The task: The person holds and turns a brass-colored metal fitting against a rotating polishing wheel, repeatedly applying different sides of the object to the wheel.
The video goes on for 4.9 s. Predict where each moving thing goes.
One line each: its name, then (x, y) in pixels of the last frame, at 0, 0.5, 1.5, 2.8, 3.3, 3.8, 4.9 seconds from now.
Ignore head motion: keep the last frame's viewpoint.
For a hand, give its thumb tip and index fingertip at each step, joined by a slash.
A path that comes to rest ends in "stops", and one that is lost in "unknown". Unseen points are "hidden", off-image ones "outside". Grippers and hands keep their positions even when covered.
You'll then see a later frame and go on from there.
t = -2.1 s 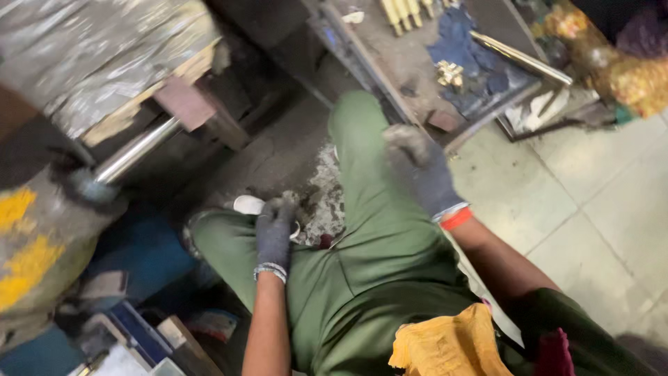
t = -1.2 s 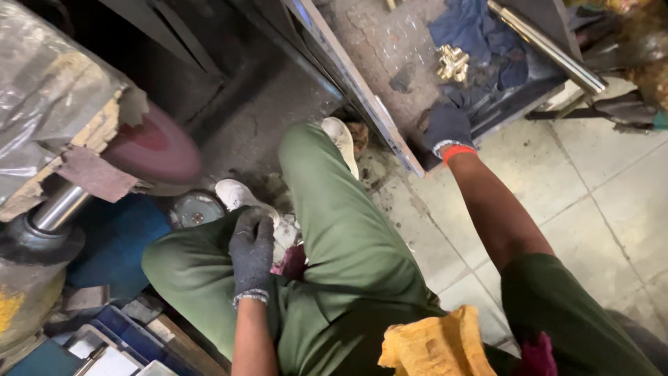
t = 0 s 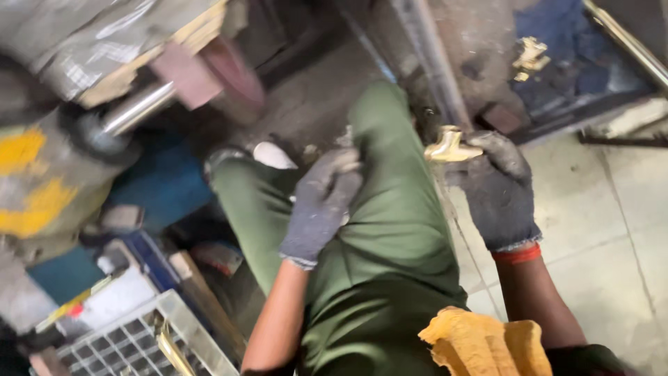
brass T-shaped fitting: (451, 148) (318, 216) (300, 244) hidden hidden (255, 133) (260, 141)
reddish-brown polishing compound block: (501, 117) (501, 117) (501, 117) hidden hidden (492, 73) (391, 66)
left hand: (352, 178)/(354, 159) (304, 267)/(273, 229) (265, 273)/(247, 244) (273, 193)/(278, 198) (247, 148)/(257, 149) (240, 145)/(250, 142) (246, 155)/(255, 153)
right hand: (476, 158)/(475, 145) (336, 216)/(325, 197) (320, 241)/(314, 236) unknown

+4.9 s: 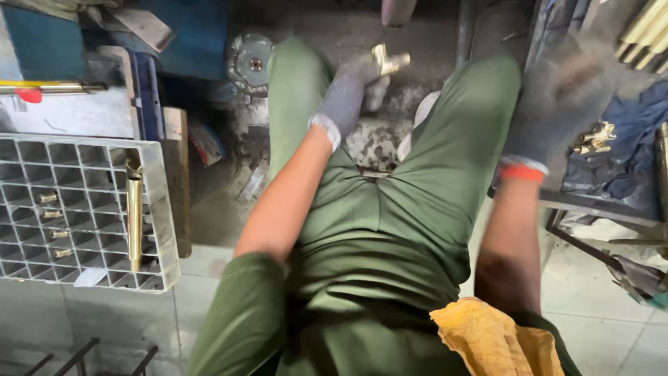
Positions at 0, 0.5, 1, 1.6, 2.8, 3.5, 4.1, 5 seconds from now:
brass T-shaped fitting: (387, 63) (406, 105) (416, 106) (397, 38) (398, 49) (397, 44) (390, 44) (408, 91)
reddish-brown polishing compound block: (576, 76) (551, 158) stops
left hand: (381, 65)/(386, 70) (390, 118)/(403, 96) (402, 117)/(410, 93) (382, 40)/(382, 12) (385, 30)/(387, 61) (378, 28)/(385, 56) (382, 27)/(383, 43) (387, 108)/(386, 70)
right hand: (532, 72)/(590, 48) (546, 155)/(565, 150) (459, 105)/(439, 104) (421, 41)/(410, 44) (404, 53)/(399, 54) (404, 46)/(388, 52) (387, 50)/(386, 62) (447, 89)/(429, 89)

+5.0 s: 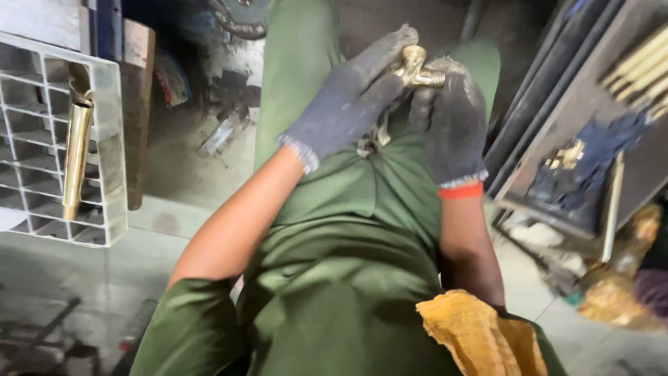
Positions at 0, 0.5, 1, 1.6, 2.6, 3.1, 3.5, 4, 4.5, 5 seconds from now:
brass T-shaped fitting: (417, 70) (424, 112) (422, 63) (420, 21) (423, 27) (445, 55) (444, 36) (443, 17) (446, 45) (449, 80)
left hand: (392, 84)/(400, 39) (401, 135)/(421, 80) (398, 25)/(394, 31) (412, 31)/(404, 28) (418, 24)/(410, 39) (419, 73)/(440, 25) (425, 21)/(424, 36) (434, 24)/(424, 30) (439, 33)/(434, 58) (429, 100)/(448, 42)
right hand: (459, 79)/(439, 74) (488, 108)/(463, 98) (441, 13)/(444, 28) (421, 33)/(412, 39) (416, 31)/(411, 35) (470, 62)/(464, 52) (442, 22)/(438, 28) (437, 29)/(437, 38) (435, 38)/(439, 50) (469, 99)/(464, 87)

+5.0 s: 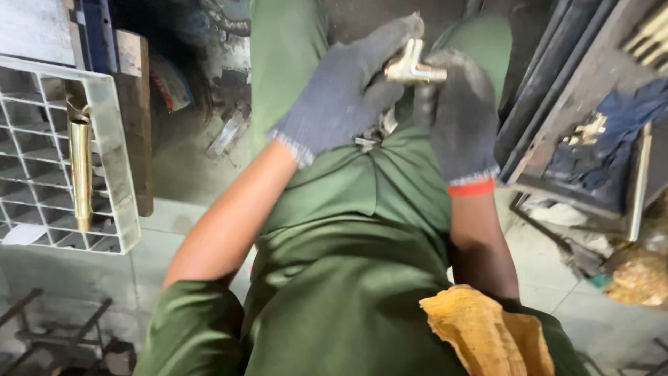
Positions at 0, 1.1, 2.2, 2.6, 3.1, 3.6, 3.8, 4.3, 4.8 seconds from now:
brass T-shaped fitting: (413, 66) (433, 148) (450, 161) (443, 139) (419, 31) (418, 24) (421, 25) (427, 25) (427, 27)
left hand: (391, 91)/(405, 25) (416, 175)/(431, 100) (434, 171)/(448, 128) (424, 157)/(433, 117) (400, 19)/(405, 33) (396, 19)/(399, 30) (399, 19)/(400, 31) (399, 23)/(402, 33) (409, 22)/(409, 34)
right hand: (439, 84)/(435, 72) (481, 180)/(466, 149) (489, 158)/(485, 134) (420, 177)/(466, 111) (418, 55)/(431, 55) (418, 38)/(425, 46) (416, 35)/(419, 38) (418, 41)/(436, 39) (424, 50)/(436, 45)

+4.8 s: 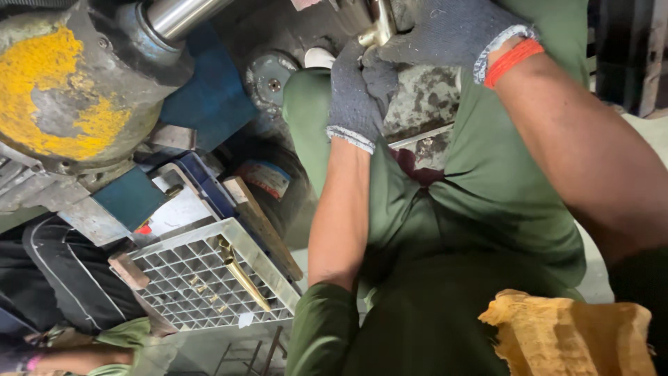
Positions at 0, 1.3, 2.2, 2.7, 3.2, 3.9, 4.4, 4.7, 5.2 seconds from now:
brass T-shaped fitting: (379, 28) (394, 180) (448, 208) (444, 181) (424, 190) (367, 55) (353, 31) (352, 25) (358, 29)
left hand: (365, 34)/(370, 46) (345, 192)/(367, 173) (410, 237)/(416, 208) (428, 233)/(408, 175) (415, 226)/(402, 179) (358, 79)/(370, 66) (349, 59)/(358, 54) (353, 49)/(360, 43) (356, 57)/(361, 35)
right hand: (384, 57)/(401, 32) (400, 211)/(425, 121) (438, 187)/(434, 138) (433, 195)/(434, 163) (431, 203)/(427, 136) (378, 77)/(360, 24) (368, 50)/(354, 16) (347, 43)/(354, 17) (356, 50)/(362, 19)

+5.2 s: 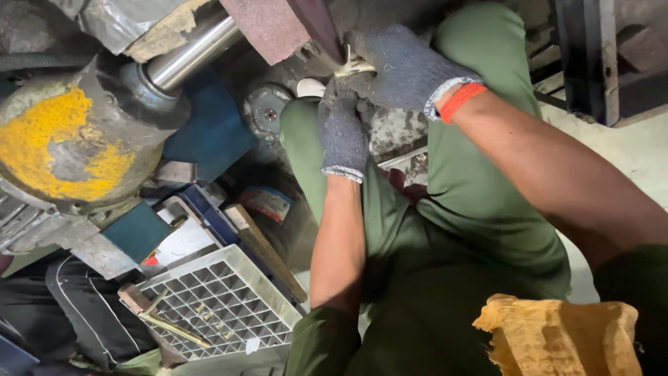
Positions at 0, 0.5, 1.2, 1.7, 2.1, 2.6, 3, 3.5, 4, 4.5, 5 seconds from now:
brass T-shaped fitting: (353, 65) (358, 67) (364, 58) (385, 187) (394, 206) (392, 214) (386, 184) (367, 211) (375, 195) (324, 98) (319, 78)
reddish-brown polishing compound block: (639, 51) (639, 51) (639, 51) (639, 51) (639, 51) (639, 51) (639, 51) (639, 51) (639, 51) (519, 75) (402, 98)
left hand: (353, 88)/(356, 69) (355, 93)/(359, 78) (354, 75)/(364, 83) (364, 197)/(363, 166) (365, 219)/(368, 187) (366, 221)/(365, 192) (378, 217)/(372, 192) (373, 244)/(353, 194) (375, 222)/(376, 193) (317, 110)/(327, 100) (309, 94)/(323, 93)
right hand: (353, 84)/(356, 57) (353, 85)/(366, 59) (361, 72)/(376, 62) (388, 221)/(389, 159) (395, 239)/(404, 175) (396, 260)/(401, 190) (381, 232)/(399, 161) (402, 221)/(395, 175) (445, 188)/(438, 171) (596, 21)/outside (401, 133)/(382, 77)

